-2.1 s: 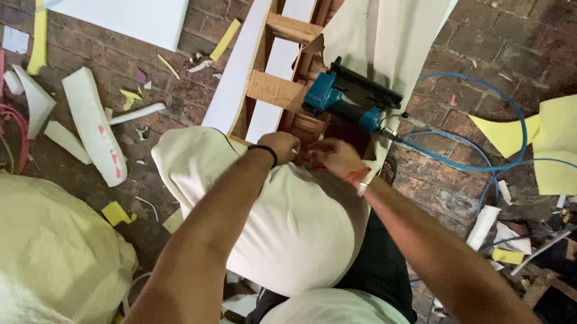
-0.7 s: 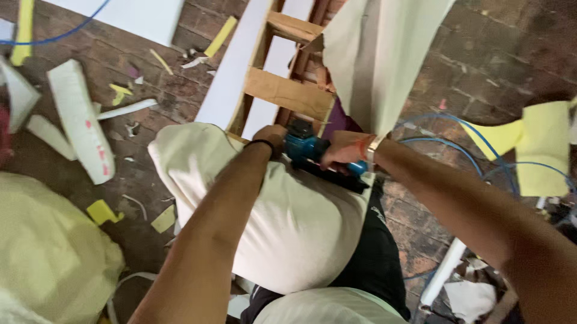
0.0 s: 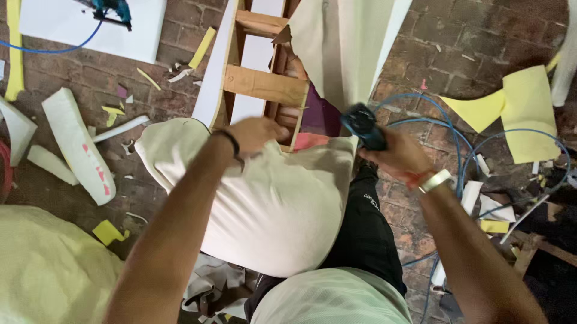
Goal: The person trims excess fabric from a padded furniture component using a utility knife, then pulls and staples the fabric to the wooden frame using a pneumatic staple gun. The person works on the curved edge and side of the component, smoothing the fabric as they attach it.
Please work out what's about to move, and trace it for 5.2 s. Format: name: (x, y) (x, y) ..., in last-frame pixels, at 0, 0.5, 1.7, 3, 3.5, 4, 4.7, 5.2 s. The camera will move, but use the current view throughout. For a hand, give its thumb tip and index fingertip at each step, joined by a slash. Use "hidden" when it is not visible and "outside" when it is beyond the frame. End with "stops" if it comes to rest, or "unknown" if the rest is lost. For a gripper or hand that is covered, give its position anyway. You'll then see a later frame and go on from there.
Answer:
blue pneumatic staple gun: (365, 128) (392, 180) (367, 176) (281, 227) (240, 221) (242, 223) (223, 222) (227, 216)
cream upholstery fabric: (275, 198) (280, 206) (250, 203) (241, 207) (260, 210) (250, 207) (251, 203) (240, 200)
left hand: (281, 135)/(278, 141) (330, 190)/(305, 166) (332, 199)/(315, 158) (189, 167)/(219, 162) (204, 136)/(228, 156) (202, 133)/(206, 154) (165, 162)/(174, 168) (175, 152)/(189, 156)
right hand: (363, 154)/(369, 145) (380, 192)/(387, 192) (358, 208)/(379, 179) (246, 234)/(278, 233) (209, 216)/(237, 227) (212, 205)/(236, 231) (201, 203)/(217, 227) (200, 197)/(214, 227)

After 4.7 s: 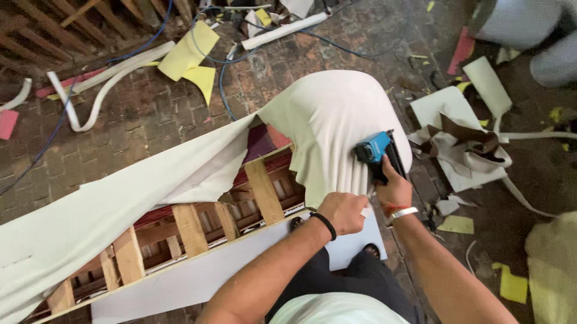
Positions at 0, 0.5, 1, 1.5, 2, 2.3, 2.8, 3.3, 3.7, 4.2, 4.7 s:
blue pneumatic staple gun: (379, 155) (378, 162) (411, 250) (410, 213) (325, 131) (242, 186) (257, 201) (268, 204) (272, 203) (268, 202) (268, 202)
cream upholstery fabric: (334, 126) (338, 133) (340, 134) (339, 133) (341, 123) (340, 125) (341, 138) (341, 137) (338, 131) (334, 126) (334, 128)
left hand: (361, 214)/(362, 207) (348, 213)/(344, 202) (334, 198)/(333, 197) (282, 194)/(282, 183) (324, 210)/(340, 196) (341, 220)/(341, 212) (343, 238)/(349, 214) (347, 247)/(351, 233) (348, 248)/(354, 229) (342, 204)/(334, 202) (328, 195)/(324, 190)
right hand: (378, 180)/(385, 155) (378, 188)/(391, 162) (392, 258)/(400, 254) (399, 227)/(408, 201) (341, 151)/(309, 140) (242, 197)/(240, 197) (254, 216)/(244, 212) (270, 219)/(260, 213) (280, 219)/(266, 214) (361, 224)/(358, 218) (373, 251)/(367, 246)

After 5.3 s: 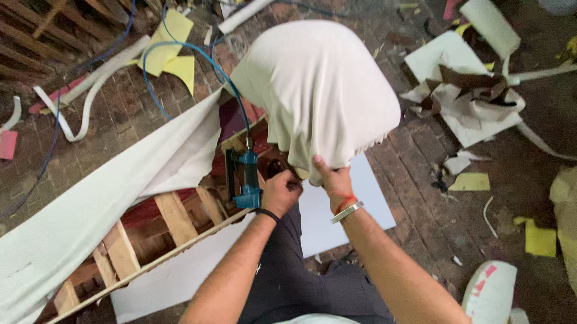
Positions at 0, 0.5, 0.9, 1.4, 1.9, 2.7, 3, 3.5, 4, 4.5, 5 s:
blue pneumatic staple gun: (244, 178) (244, 178) (244, 178) (244, 178) (244, 178) (244, 178) (244, 178) (247, 179) (253, 194) (344, 187) (339, 187)
left hand: (299, 185)/(296, 180) (313, 171)/(309, 158) (299, 188)/(298, 187) (301, 212)/(297, 212) (305, 205)/(303, 207) (329, 169)/(296, 137) (330, 168)/(311, 146) (329, 168)/(312, 148) (314, 166)/(300, 154) (318, 163)/(287, 139) (314, 165)/(283, 140)
right hand: (317, 158)/(328, 152) (330, 179)/(320, 192) (346, 158)/(323, 158) (336, 179)/(327, 177) (325, 189)/(313, 203) (318, 169)/(315, 170) (299, 201)/(305, 198) (251, 189)/(233, 189) (268, 201)/(270, 195) (337, 202)/(344, 204) (330, 195)/(334, 194)

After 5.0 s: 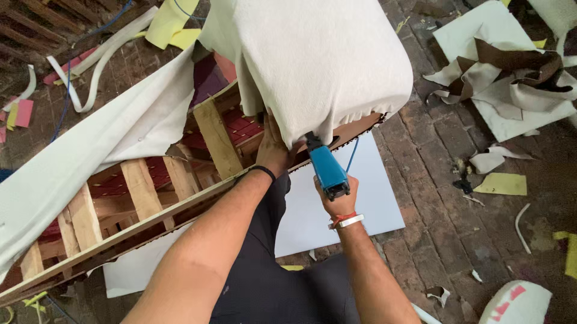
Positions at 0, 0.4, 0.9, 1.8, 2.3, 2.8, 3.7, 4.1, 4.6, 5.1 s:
blue pneumatic staple gun: (328, 168) (354, 178) (371, 174) (351, 167) (346, 157) (331, 162) (395, 202) (340, 129) (328, 140) (222, 161)
cream upholstery fabric: (307, 59) (306, 59) (308, 59) (303, 63) (306, 61) (307, 61) (305, 46) (305, 46) (305, 46) (311, 55)
left hand: (305, 144)/(269, 111) (292, 164)/(250, 143) (326, 134)/(320, 134) (313, 139)/(309, 147) (314, 136)/(314, 145) (311, 152)/(310, 136) (309, 196)/(308, 188) (247, 165)/(246, 164) (255, 142)/(259, 135) (214, 149)/(207, 122)
right hand: (317, 178)/(323, 177) (337, 188)/(341, 187) (355, 187)/(359, 178) (335, 182)/(345, 175) (332, 171)/(336, 167) (319, 174)/(325, 167) (372, 211)/(380, 222) (329, 142)/(336, 146) (327, 149)/(333, 158) (228, 181)/(249, 154)

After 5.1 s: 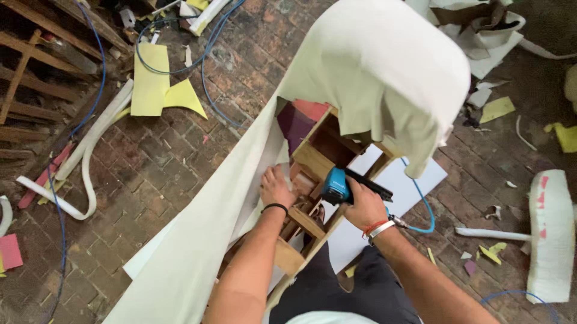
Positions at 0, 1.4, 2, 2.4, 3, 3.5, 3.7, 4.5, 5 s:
blue pneumatic staple gun: (353, 189) (351, 182) (351, 182) (351, 182) (351, 182) (351, 182) (351, 182) (351, 185) (325, 146)
cream upholstery fabric: (370, 72) (370, 81) (357, 87) (360, 82) (357, 87) (364, 91) (366, 90) (369, 91) (365, 86)
left hand: (294, 186)/(278, 166) (315, 194)/(323, 192) (255, 126)/(258, 119) (278, 139)/(276, 117) (300, 148)/(291, 124) (311, 159)/(299, 136) (310, 158)/(300, 135) (319, 158)/(304, 132) (320, 156)/(304, 130)
right hand: (342, 205)/(348, 174) (273, 112)/(283, 123) (285, 119)/(294, 133) (286, 119)/(291, 127) (303, 150)/(311, 157) (311, 152)/(323, 154) (311, 149)/(324, 145) (368, 216)/(371, 185) (340, 172)/(351, 172)

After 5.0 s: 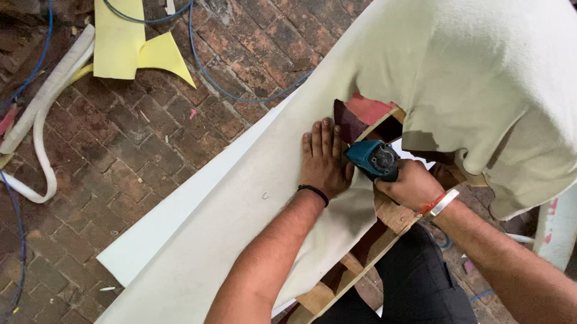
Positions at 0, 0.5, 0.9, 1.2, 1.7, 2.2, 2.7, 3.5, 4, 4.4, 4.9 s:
blue pneumatic staple gun: (374, 160) (380, 176) (377, 185) (387, 191) (381, 197) (368, 204) (377, 201) stops
cream upholstery fabric: (433, 76) (433, 83) (430, 83) (440, 78) (451, 65) (451, 69) (449, 74) (457, 75) (461, 79) (454, 91) (456, 85)
left hand: (351, 161)/(334, 125) (358, 176)/(336, 128) (358, 183)/(337, 127) (360, 179)/(335, 129) (331, 131)/(324, 106) (339, 105)/(350, 93) (347, 105)/(353, 91) (375, 88)/(348, 36) (369, 99)/(345, 43) (379, 111)/(362, 71) (376, 136)/(381, 101)
right hand: (378, 185)/(389, 184) (383, 193)/(385, 173) (383, 204)/(384, 189) (379, 216)/(391, 192) (374, 230)/(369, 194) (361, 244)/(348, 213) (359, 102)/(358, 108) (367, 113)/(372, 114) (379, 111)/(377, 125) (377, 126)/(372, 132) (375, 130)/(378, 125)

